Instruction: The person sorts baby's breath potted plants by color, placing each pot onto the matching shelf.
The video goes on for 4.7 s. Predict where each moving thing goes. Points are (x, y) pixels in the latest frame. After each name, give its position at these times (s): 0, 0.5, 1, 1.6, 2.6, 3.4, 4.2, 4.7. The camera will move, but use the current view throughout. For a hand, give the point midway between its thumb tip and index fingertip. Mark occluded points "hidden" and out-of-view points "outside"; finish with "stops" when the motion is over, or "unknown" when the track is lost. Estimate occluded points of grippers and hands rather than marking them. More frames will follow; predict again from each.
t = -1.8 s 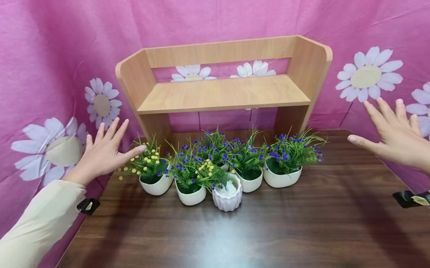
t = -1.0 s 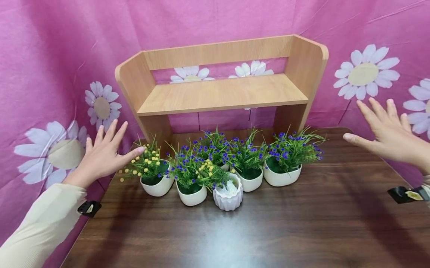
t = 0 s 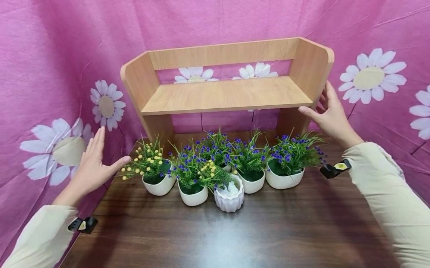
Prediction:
yellow baby's breath in smooth white pot: (155, 173) (155, 173) (155, 173) (155, 173) (155, 173) (156, 173) (151, 173) (139, 166)
left hand: (115, 142) (110, 157) (124, 176) (143, 190) (145, 186) (157, 182) (151, 182) (142, 175)

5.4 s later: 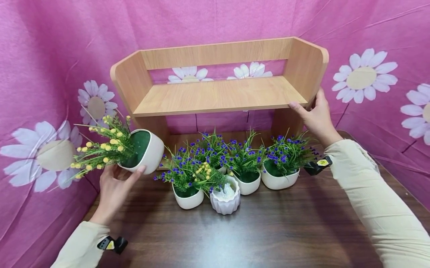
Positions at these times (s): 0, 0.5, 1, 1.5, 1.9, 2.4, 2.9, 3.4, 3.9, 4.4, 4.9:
yellow baby's breath in smooth white pot: (132, 149) (137, 121) (151, 83) (160, 70) (166, 72) (170, 74) stops
left hand: (136, 161) (144, 134) (160, 97) (167, 75) (171, 77) (171, 79) (173, 84) (171, 84) (171, 85) (177, 94) (193, 120)

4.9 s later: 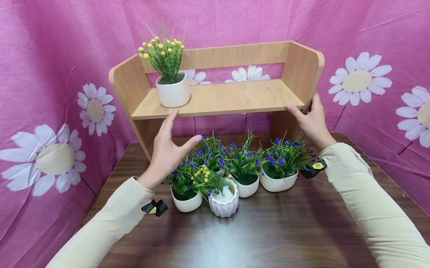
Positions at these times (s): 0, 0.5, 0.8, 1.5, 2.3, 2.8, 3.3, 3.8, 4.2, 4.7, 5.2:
yellow baby's breath in ribbed white pot: (221, 194) (221, 194) (221, 194) (221, 194) (221, 194) (225, 195) (224, 195) (225, 196) (224, 200) (230, 201) (241, 194)
left hand: (191, 122) (210, 154) (220, 182) (216, 211) (224, 209) (224, 207) (227, 204) (230, 206) (229, 210) (237, 214) (250, 207)

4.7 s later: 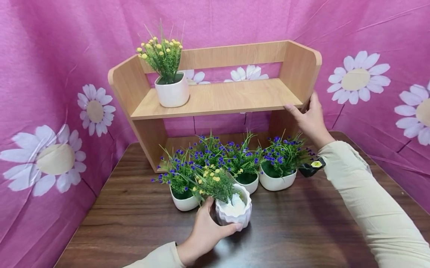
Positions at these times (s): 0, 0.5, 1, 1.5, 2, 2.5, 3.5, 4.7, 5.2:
yellow baby's breath in ribbed white pot: (229, 199) (239, 192) (239, 163) (226, 133) (213, 97) (211, 72) (226, 69) stops
left hand: (236, 212) (248, 206) (249, 178) (234, 144) (222, 102) (220, 75) (234, 71) (231, 75) (233, 79)

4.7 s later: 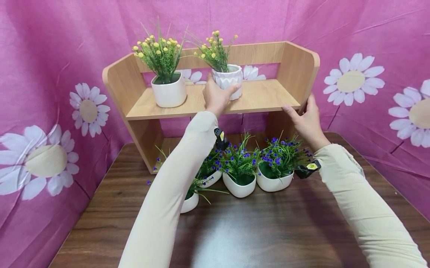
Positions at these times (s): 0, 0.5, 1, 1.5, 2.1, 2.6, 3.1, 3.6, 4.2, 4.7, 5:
left hand: (229, 75) (231, 79) (221, 86) (193, 101) (136, 107) (124, 106) (136, 107) stops
right hand: (298, 94) (298, 95) (299, 95) (299, 95) (298, 95) (298, 95) (298, 95) (298, 95) (304, 104) (321, 134) (324, 149)

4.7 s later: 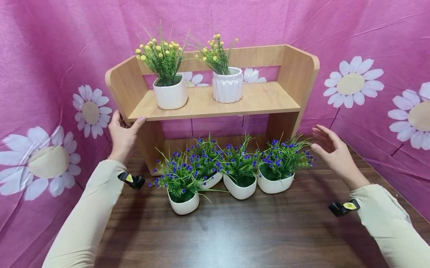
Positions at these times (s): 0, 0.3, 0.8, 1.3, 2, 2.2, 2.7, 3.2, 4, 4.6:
purple baby's breath in white pot: (278, 168) (278, 168) (278, 168) (278, 169) (269, 171) (264, 172) (263, 173) (269, 172) (273, 148) (261, 142)
right hand: (321, 136) (324, 151) (306, 173) (292, 173) (281, 176) (277, 176) (277, 177) (282, 177) (281, 156) (268, 147)

